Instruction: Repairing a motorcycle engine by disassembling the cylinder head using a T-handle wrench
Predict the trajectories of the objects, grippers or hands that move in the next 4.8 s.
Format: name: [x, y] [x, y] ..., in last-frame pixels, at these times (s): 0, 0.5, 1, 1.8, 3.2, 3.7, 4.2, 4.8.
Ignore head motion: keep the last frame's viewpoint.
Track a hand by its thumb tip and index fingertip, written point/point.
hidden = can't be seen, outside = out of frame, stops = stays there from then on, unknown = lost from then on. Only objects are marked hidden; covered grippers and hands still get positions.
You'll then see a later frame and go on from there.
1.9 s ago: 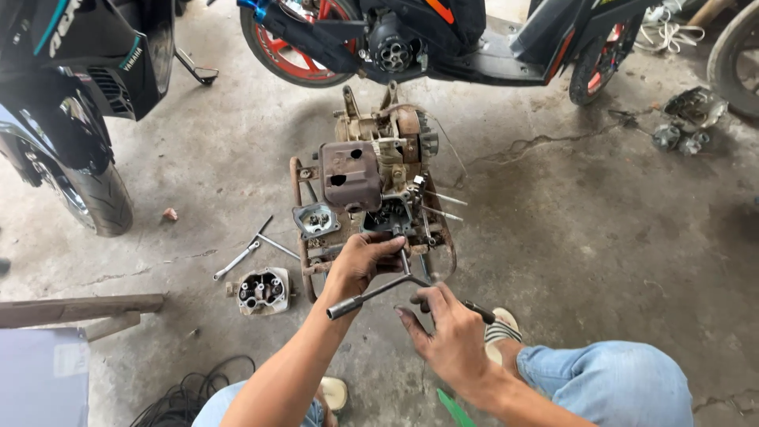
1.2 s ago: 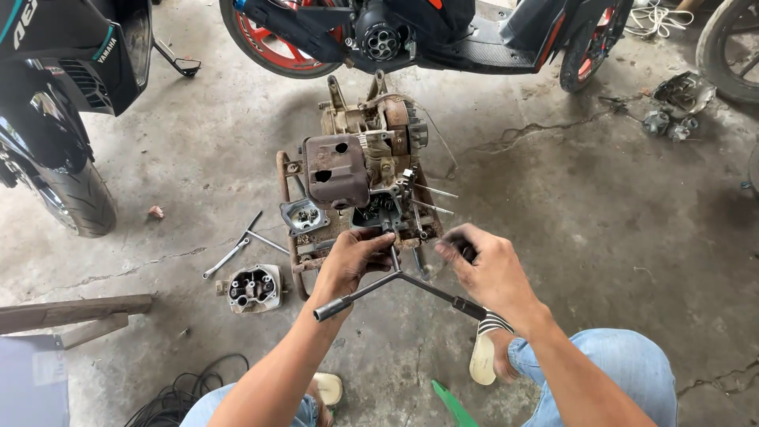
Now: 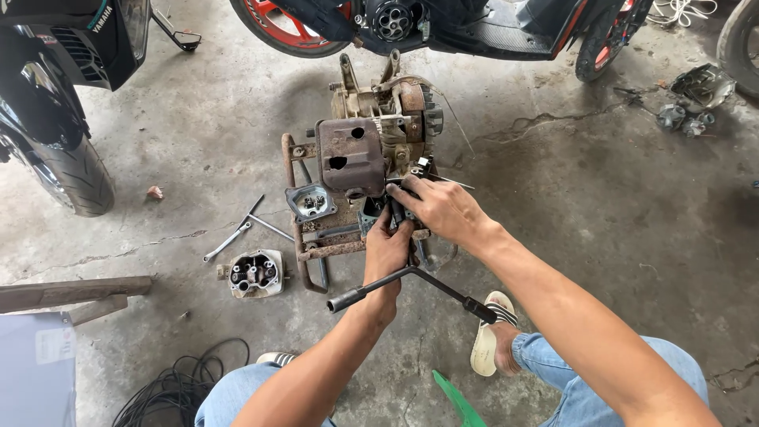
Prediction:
Y-shaped socket wrench: [412, 269] [411, 268] [411, 269] [398, 292] [434, 289] [416, 311] [430, 317] [428, 268]
small engine on rusty frame: [371, 166] [371, 166] [376, 165] [383, 145] [380, 171] [386, 168] [398, 167] [375, 166]
left hand: [405, 224]/[396, 204] [408, 222]/[403, 205] [405, 215]/[398, 203] [402, 228]/[392, 221] [423, 232]/[411, 221] [407, 222]/[403, 213] [399, 219]/[396, 214] [413, 219]/[405, 209]
right hand: [408, 193]/[390, 187] [405, 194]/[390, 186] [493, 168]/[494, 165] [471, 307]/[482, 308] [502, 246]/[491, 231] [298, 201]/[299, 207] [322, 209]/[324, 209] [429, 192]/[446, 198]

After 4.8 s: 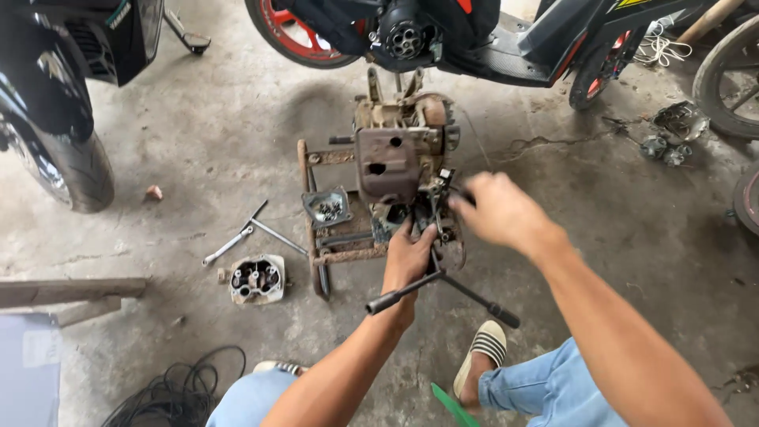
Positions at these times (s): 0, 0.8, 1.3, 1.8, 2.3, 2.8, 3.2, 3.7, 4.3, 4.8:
left hand: [428, 226]/[418, 217] [420, 218]/[420, 219] [418, 215]/[416, 216] [408, 224]/[413, 220] [413, 240]/[412, 209] [404, 237]/[414, 200] [402, 225]/[407, 199] [407, 223]/[418, 191] [403, 225]/[420, 196] [433, 234]/[430, 244]
right hand: [456, 201]/[469, 208] [431, 251]/[420, 249] [428, 253]/[434, 246] [428, 263]/[431, 263] [420, 267]/[438, 258] [436, 252]/[413, 251] [438, 255]/[411, 277] [435, 259]/[421, 269] [444, 282]/[441, 255] [446, 286]/[441, 257]

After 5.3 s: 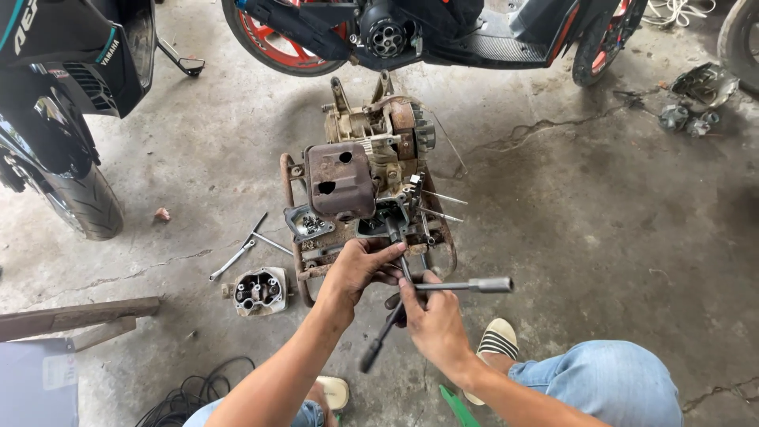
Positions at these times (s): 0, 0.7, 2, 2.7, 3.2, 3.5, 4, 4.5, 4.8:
right hand: [403, 283]/[405, 292] [380, 331]/[396, 353] [409, 305]/[384, 322] [409, 294]/[430, 249] [367, 367]/[363, 349] [383, 302]/[410, 283] [382, 338]/[371, 323] [402, 293]/[412, 268] [405, 298]/[382, 258]

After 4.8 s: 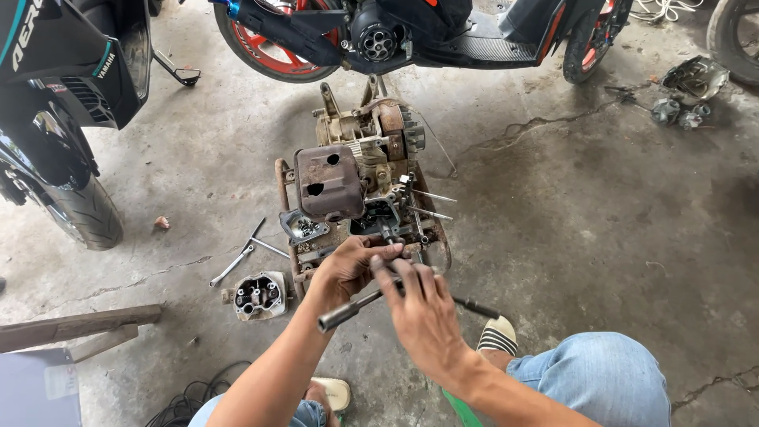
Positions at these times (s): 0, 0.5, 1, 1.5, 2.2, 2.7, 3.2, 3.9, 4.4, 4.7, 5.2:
right hand: [400, 295]/[374, 256] [382, 304]/[407, 270] [404, 303]/[393, 288] [423, 299]/[413, 266] [386, 305]/[409, 263] [398, 340]/[394, 333] [392, 314]/[415, 259] [372, 319]/[410, 280] [398, 304]/[388, 289] [394, 340]/[383, 343] [382, 293]/[395, 294]

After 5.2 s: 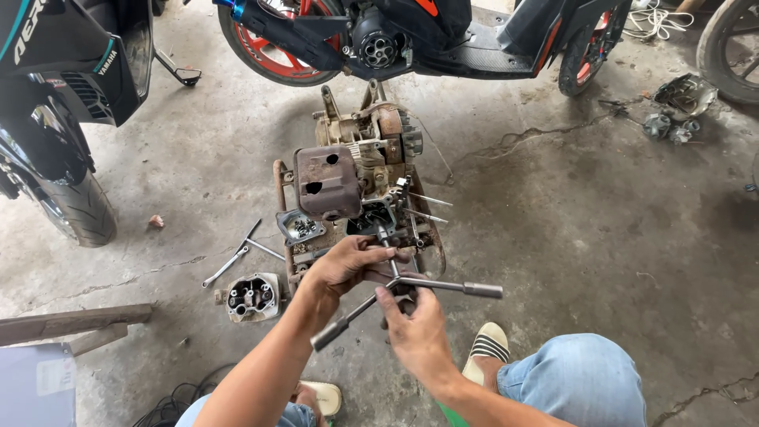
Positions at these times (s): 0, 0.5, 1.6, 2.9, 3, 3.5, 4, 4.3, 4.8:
Y-shaped socket wrench: [397, 279] [395, 285] [403, 286] [408, 291] [405, 290] [398, 293] [395, 284] [399, 287] [403, 308]
left hand: [389, 255]/[401, 252] [398, 257]/[401, 257] [395, 259]/[395, 256] [397, 264]/[402, 246] [396, 263]/[395, 242] [391, 265]/[390, 228] [388, 256]/[377, 225] [386, 250]/[387, 237] [375, 243]/[378, 255]
right hand: [377, 294]/[390, 296] [403, 309]/[391, 286] [378, 292]/[376, 293] [367, 324]/[360, 310] [370, 327]/[369, 312] [451, 394]/[450, 388] [413, 307]/[422, 329] [437, 308]/[423, 289] [424, 311]/[441, 306]

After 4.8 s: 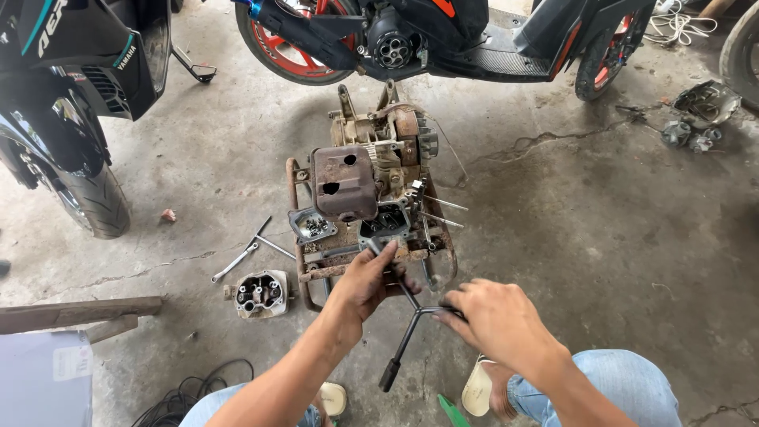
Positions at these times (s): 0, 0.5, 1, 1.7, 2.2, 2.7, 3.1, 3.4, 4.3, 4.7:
Y-shaped socket wrench: [419, 311] [372, 301] stops
left hand: [392, 243]/[394, 255] [374, 235]/[372, 244] [379, 234]/[379, 240] stops
right hand: [440, 314]/[457, 310] [400, 227]/[415, 241] [402, 234]/[408, 222] [398, 225]/[417, 227] [408, 235]/[408, 221] [404, 222]/[410, 243] [403, 236]/[414, 227] [404, 220]/[414, 235] [398, 220]/[417, 223] [397, 232]/[416, 221]

